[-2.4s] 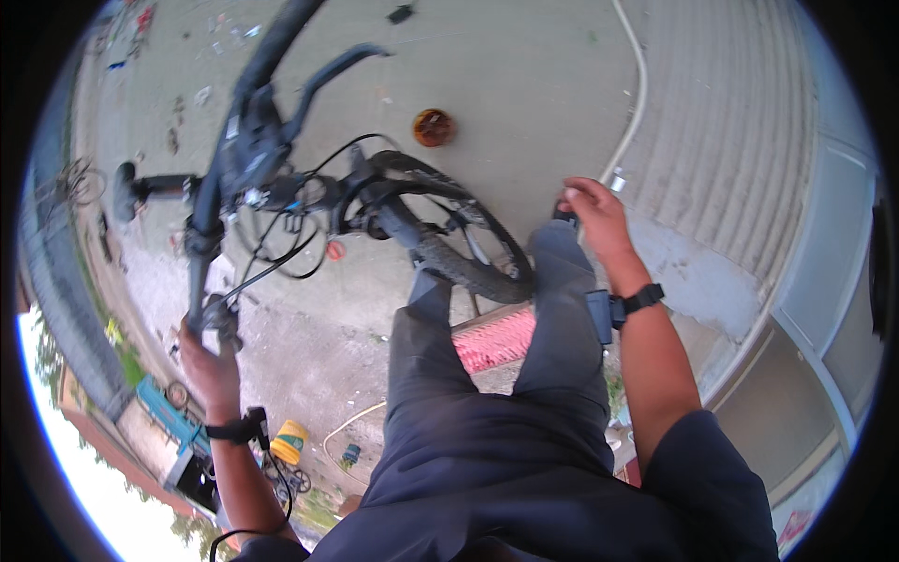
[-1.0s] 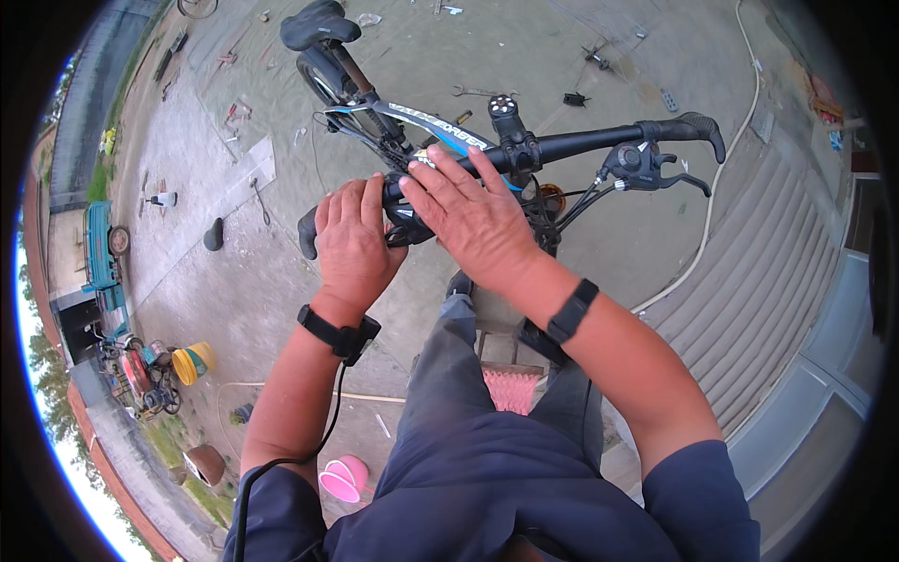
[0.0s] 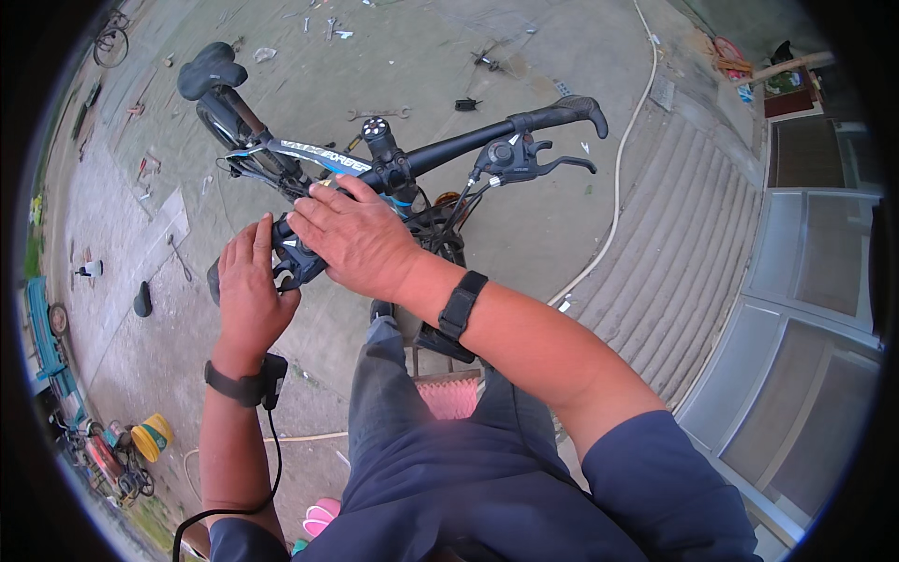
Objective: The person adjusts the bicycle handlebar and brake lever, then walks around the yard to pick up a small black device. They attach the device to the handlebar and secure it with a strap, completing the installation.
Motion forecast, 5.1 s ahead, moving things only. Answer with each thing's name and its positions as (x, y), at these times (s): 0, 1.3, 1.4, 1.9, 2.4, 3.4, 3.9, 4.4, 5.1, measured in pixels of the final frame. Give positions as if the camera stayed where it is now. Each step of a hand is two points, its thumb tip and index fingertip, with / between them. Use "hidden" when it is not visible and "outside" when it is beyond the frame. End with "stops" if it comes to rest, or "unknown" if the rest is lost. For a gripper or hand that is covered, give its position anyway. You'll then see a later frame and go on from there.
black and blue mountain bike: (323, 163) (339, 174) (338, 174) (335, 170) (330, 170) (328, 182) stops
left hand: (278, 282)/(264, 214) (278, 281)/(266, 213) (276, 283)/(265, 212) (287, 283)/(267, 210) (248, 309)/(192, 258) (326, 369)/(320, 360) (369, 336)/(361, 323) (442, 322)/(428, 307) (456, 339)/(435, 324)
right hand: (322, 245)/(296, 215) (526, 166)/(503, 120) (527, 165)/(503, 120) (528, 165)/(504, 117) (548, 174)/(540, 119) (559, 360)/(565, 345) (562, 401)/(564, 394) (578, 409)/(576, 404) (650, 323)/(648, 316)

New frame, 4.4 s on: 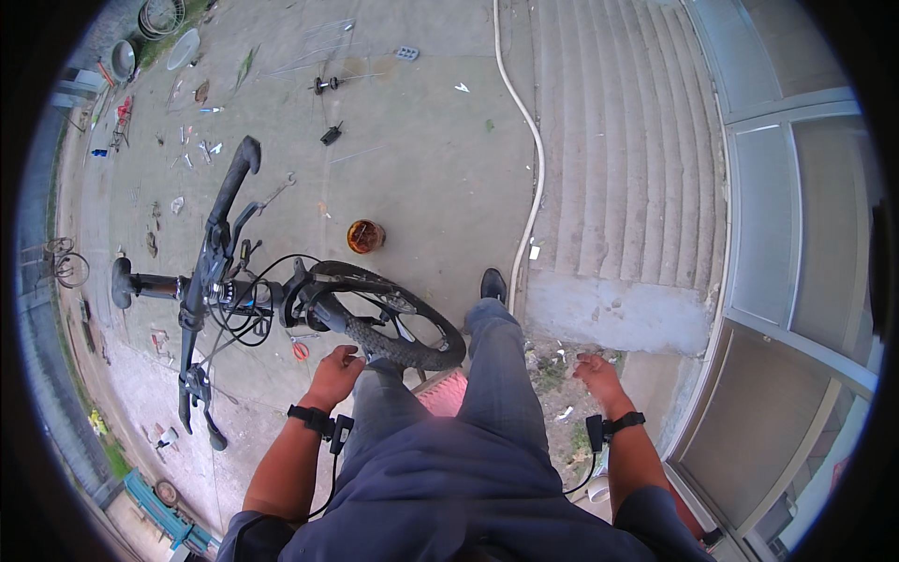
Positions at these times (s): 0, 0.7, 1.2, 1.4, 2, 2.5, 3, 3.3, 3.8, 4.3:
left hand: (361, 360)/(353, 350) (364, 374)/(351, 366) (373, 372)/(360, 365) (366, 360)/(354, 354) (326, 325)/(317, 320) (415, 304)/(399, 304) (419, 108)/(403, 120) (398, 83)/(384, 101) (385, 61)/(377, 84) (319, 36)/(318, 56)
right hand: (574, 364)/(576, 356) (617, 227)/(614, 219) (673, 219)/(670, 217) (669, 239)/(666, 238) (671, 238)/(666, 238) (635, 137)/(627, 130) (643, 83)/(640, 88) (609, 33)/(607, 40) outside outside

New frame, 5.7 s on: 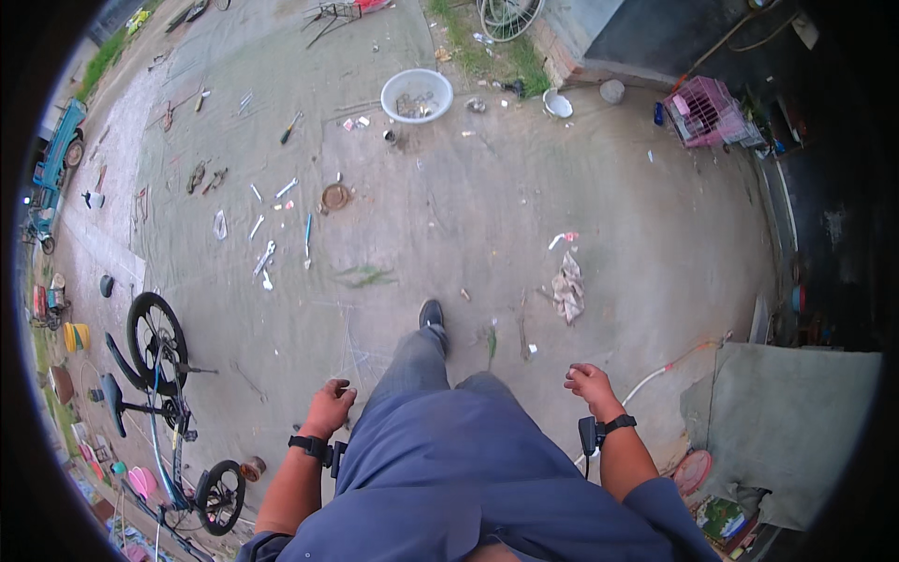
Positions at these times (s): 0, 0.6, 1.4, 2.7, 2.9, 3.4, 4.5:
left hand: (350, 394)/(342, 386) (357, 296)/(349, 300) (368, 186)/(361, 197) (371, 156)/(366, 176) (373, 157)/(368, 177) (379, 158)/(374, 179) (340, 21)/(312, 21)
right hand: (569, 370)/(568, 367) (564, 233)/(563, 237) (526, 106)/(528, 114) (458, 57)/(457, 63) (459, 57)/(458, 62) (458, 56)/(457, 61) (455, 51)/(453, 57)

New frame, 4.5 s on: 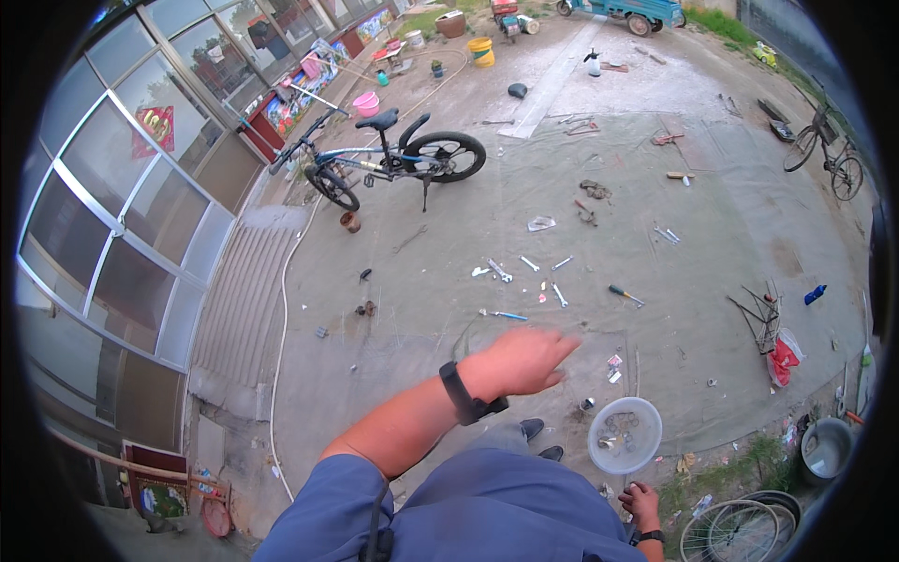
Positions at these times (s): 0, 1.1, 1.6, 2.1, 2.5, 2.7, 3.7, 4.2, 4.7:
left hand: (561, 375)/(574, 340) (496, 460)/(498, 451) (530, 493)/(529, 486) (533, 486)/(532, 480) (567, 480)/(578, 444) (590, 464)/(591, 435) (536, 402)/(522, 391) (441, 333)/(434, 331) (420, 361)/(410, 358)
right hand: (631, 486)/(631, 482) (593, 505)/(593, 504) (606, 508)/(604, 509) (603, 500)/(600, 502) (591, 481)/(610, 465) (586, 480)/(609, 446) (590, 478)/(602, 447) (557, 408)/(564, 374) (546, 293)/(549, 277)

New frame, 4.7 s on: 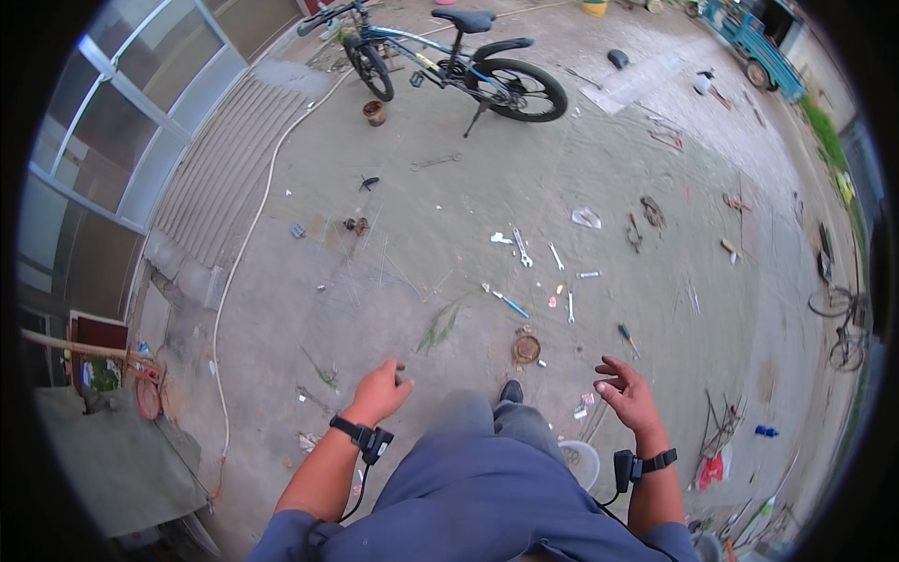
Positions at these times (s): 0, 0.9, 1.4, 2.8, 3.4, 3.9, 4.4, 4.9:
black folding hex-key multi-tool: (369, 183) (369, 183) (369, 183) (343, 138) (348, 58) (355, 47) (338, 34) (356, 28)
left hand: (412, 381)/(400, 366) (348, 287)/(340, 290) (350, 237)/(341, 236) (337, 186)/(331, 190) (326, 50)/(332, 56) (348, 39)/(346, 47) (332, 29)/(336, 35) (351, 18)/(355, 26)
right hand: (594, 387)/(602, 357) (401, 167)/(401, 165) (387, 179)/(385, 176) (351, 141)/(341, 139) (360, 58)/(346, 54) (361, 40)/(350, 41) (344, 25)/(333, 24) (357, 12)/(359, 12)

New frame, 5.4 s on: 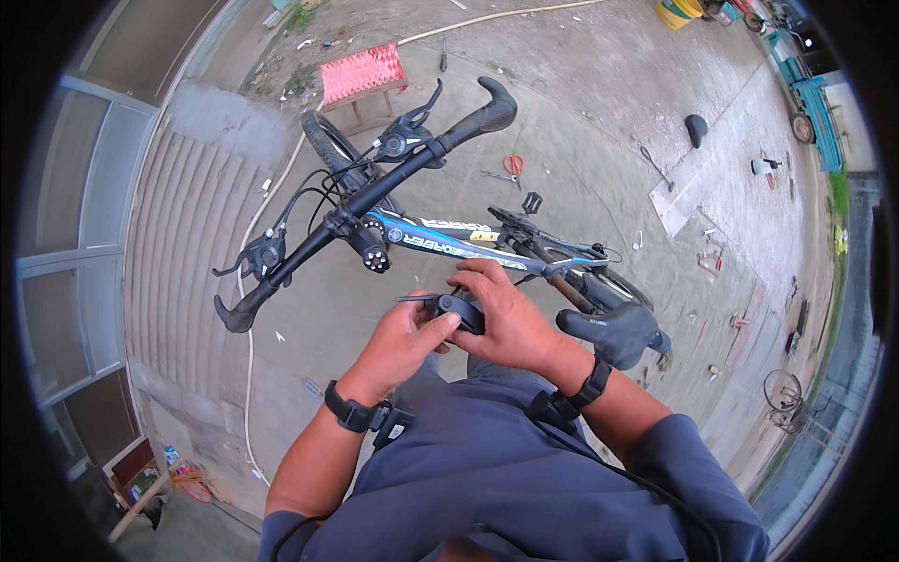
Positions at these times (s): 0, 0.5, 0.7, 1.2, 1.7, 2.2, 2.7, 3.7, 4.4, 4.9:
black folding hex-key multi-tool: (459, 312) (464, 206) (462, 192) (466, 187) (465, 186) (466, 183) (477, 265) (476, 297) (470, 297) (469, 203)
left hand: (450, 314)/(452, 302) (449, 213)/(467, 205) (450, 199)/(466, 191) (455, 193)/(470, 185) (454, 191)/(471, 184) (456, 191)/(475, 182) (482, 271)/(479, 245) (452, 276)/(465, 268) (443, 292)/(473, 312) (426, 297)/(434, 300)
right hand: (454, 330)/(454, 272) (491, 238)/(502, 205) (492, 214)/(498, 187) (490, 203)/(495, 179) (493, 200)/(496, 175) (492, 194)/(497, 166) (483, 262)/(478, 222) (462, 304)/(466, 285) (482, 284)/(462, 260) (458, 214)/(480, 186)

